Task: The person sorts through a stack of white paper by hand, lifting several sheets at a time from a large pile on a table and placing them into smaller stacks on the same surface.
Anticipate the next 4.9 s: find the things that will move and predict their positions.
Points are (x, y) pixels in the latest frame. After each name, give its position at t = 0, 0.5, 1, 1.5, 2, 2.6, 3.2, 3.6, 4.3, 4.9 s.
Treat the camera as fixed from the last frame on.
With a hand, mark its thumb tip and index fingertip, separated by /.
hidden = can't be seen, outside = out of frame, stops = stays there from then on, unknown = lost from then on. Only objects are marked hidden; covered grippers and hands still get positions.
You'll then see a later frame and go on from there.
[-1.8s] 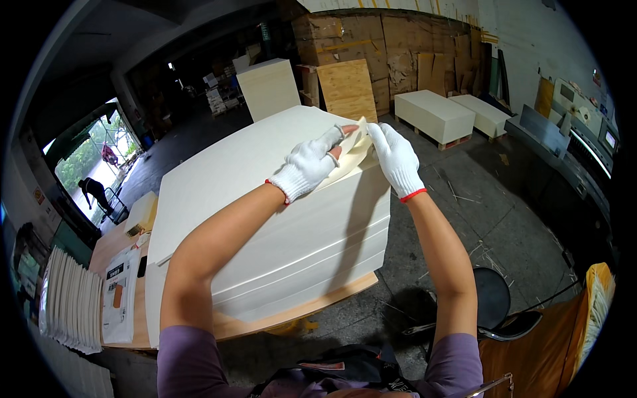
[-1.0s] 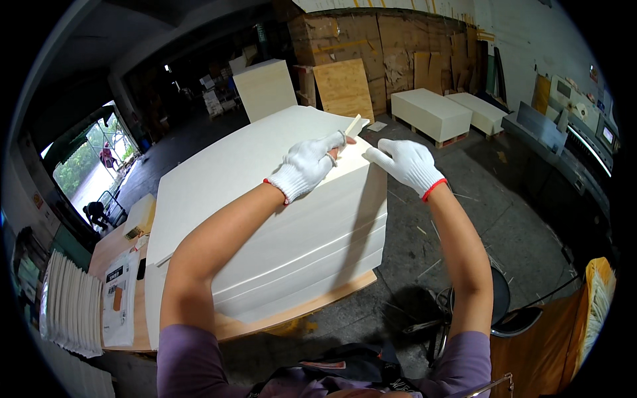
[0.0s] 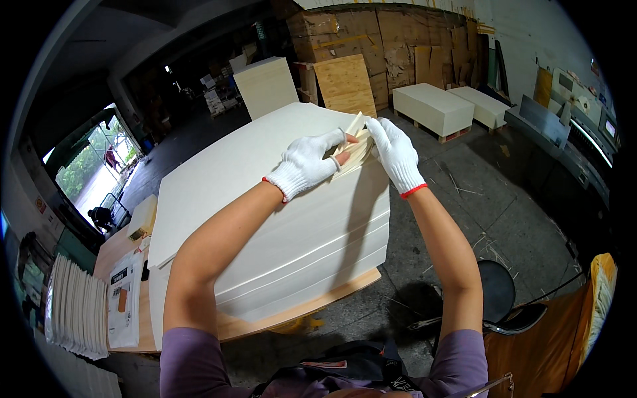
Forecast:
bundle of white paper sheets: (254, 161) (255, 161) (252, 163) (256, 159) (252, 157) (251, 158) (254, 157) (253, 157) (253, 157) (226, 170)
left hand: (344, 154)/(349, 143) (347, 161)/(351, 148) (343, 165)/(344, 147) (345, 154)/(346, 141) (345, 165)/(345, 147) (348, 163)/(348, 151) (350, 164)/(351, 152) (346, 161)/(350, 149) (350, 165)/(351, 152) (347, 161)/(367, 133)
right hand: (371, 121)/(375, 140) (371, 123)/(376, 141) (369, 151)/(387, 156) (367, 130)/(378, 139) (372, 122)/(373, 142) (372, 124)/(372, 136) (372, 125)/(374, 141) (372, 124)/(375, 140) (372, 126)/(378, 142) (399, 117)/(386, 117)

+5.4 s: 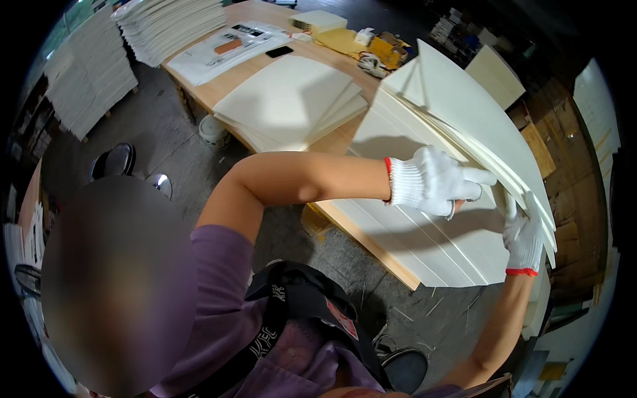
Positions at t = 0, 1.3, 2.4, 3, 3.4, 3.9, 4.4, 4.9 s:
bundle of white paper sheets: (476, 124) (466, 195) (286, 100) (282, 99) (284, 82) stops
bundle of white paper sheets: hidden hidden (477, 142) (477, 142) (477, 142) (477, 142) (490, 145) (493, 142)
left hand: (454, 202)/(458, 200) (413, 144)/(405, 138) (250, 132)/(251, 135) (246, 128)/(242, 129) (327, 104)/(336, 68) (525, 208)/(529, 200) (517, 225)/(518, 217) (526, 232)/(536, 222)
right hand: (526, 194)/(519, 187) (537, 305)/(536, 292) (308, 137)/(310, 145) (285, 162)/(290, 158) (366, 279)/(356, 280) (551, 288)/(545, 281) (537, 239)/(537, 252) (555, 241)/(537, 245)

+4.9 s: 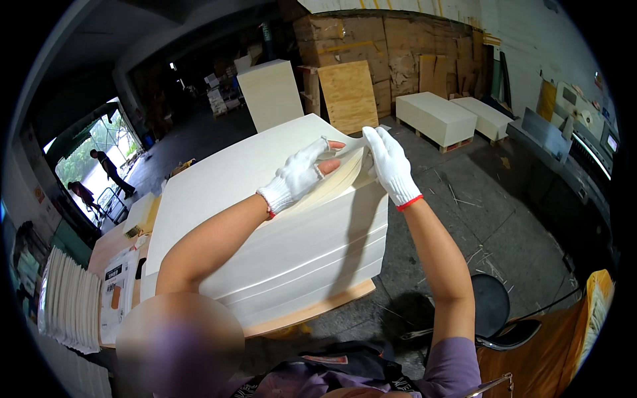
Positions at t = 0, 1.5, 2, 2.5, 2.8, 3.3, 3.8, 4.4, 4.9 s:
left hand: (337, 170)/(338, 148) (336, 168)/(338, 158) (335, 167)/(343, 152) (339, 180)/(336, 164) (333, 185)/(354, 159) (336, 166)/(342, 150) (347, 186)/(347, 169) (342, 169)/(344, 151) (344, 181)/(342, 165)
right hand: (366, 127)/(368, 150) (368, 131)/(370, 151) (368, 131)/(370, 151) (369, 131)/(371, 150) (384, 135)/(388, 145) (362, 170)/(386, 173) (369, 140)/(372, 159) stops

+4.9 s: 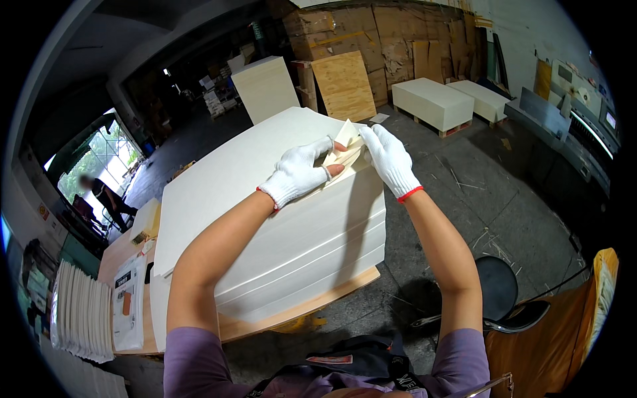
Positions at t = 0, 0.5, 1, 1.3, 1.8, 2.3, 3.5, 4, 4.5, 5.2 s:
left hand: (339, 169)/(337, 154) (329, 156)/(343, 148) (330, 167)/(344, 152) (332, 163)/(347, 156) (341, 171)/(343, 157) (331, 162)/(340, 135) (333, 161)/(343, 154) (341, 171)/(340, 153) (337, 165)/(343, 156) (335, 161)/(345, 152)
right hand: (363, 129)/(367, 145) (361, 128)/(368, 146) (370, 135)/(386, 151) (359, 142)/(368, 142) (363, 130)/(370, 151) (365, 131)/(368, 148) (357, 142)/(367, 141) (364, 133)/(362, 140) (364, 133)/(364, 144) (364, 133)/(368, 147)

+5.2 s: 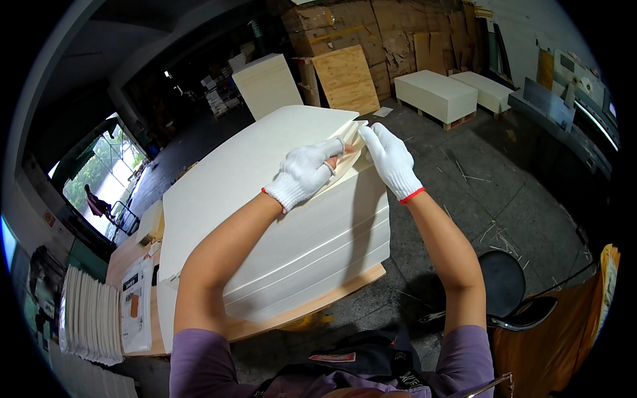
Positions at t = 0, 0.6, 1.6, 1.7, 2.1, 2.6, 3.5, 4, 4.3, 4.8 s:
bundle of white paper sheets: (252, 162) (253, 162) (234, 179) (234, 177) (252, 207) (265, 229) (129, 281) (178, 297) (179, 302) (162, 309)
left hand: (334, 158)/(344, 149) (340, 167)/(350, 150) (260, 259)/(261, 246) (260, 251)/(260, 234) (259, 261)/(260, 244) (217, 258)/(230, 253) (149, 339)/(146, 330) (195, 336)/(195, 333) (195, 335)/(195, 332) (160, 321)/(145, 311)
right hand: (363, 128)/(369, 143) (364, 129)/(370, 142) (290, 164)/(291, 167) (297, 167)/(299, 163) (399, 142)/(396, 141) (426, 157)/(417, 160) (159, 308)/(164, 296) (212, 307)/(216, 304) (211, 306)/(215, 302) (277, 347)/(278, 349)

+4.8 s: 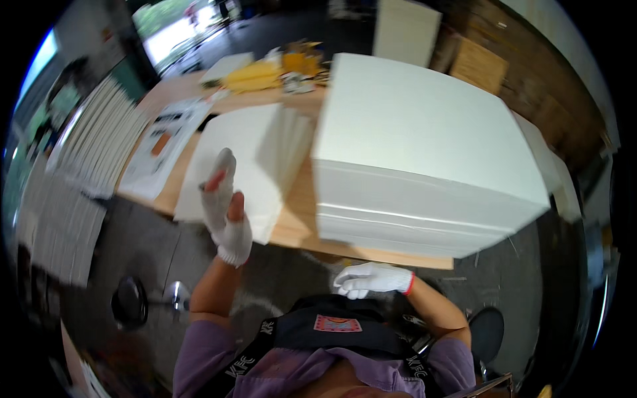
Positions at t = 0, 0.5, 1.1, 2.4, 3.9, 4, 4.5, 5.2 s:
bundle of white paper sheets: (428, 124) (428, 124) (428, 124) (445, 105) (443, 103) stops
left hand: (237, 195)/(222, 171) (525, 191)/(523, 163) (503, 190)/(506, 168) (522, 181)/(526, 156) (520, 181)/(521, 166) (521, 180)/(523, 166) (516, 184)/(516, 169) (514, 178)/(521, 167)
right hand: (345, 285)/(336, 284) (562, 200)/(552, 201) (527, 199)/(532, 198) (553, 168)/(537, 170) (549, 167)/(535, 174) (549, 167)/(536, 174) (547, 167)/(535, 176) (529, 187)/(527, 199)

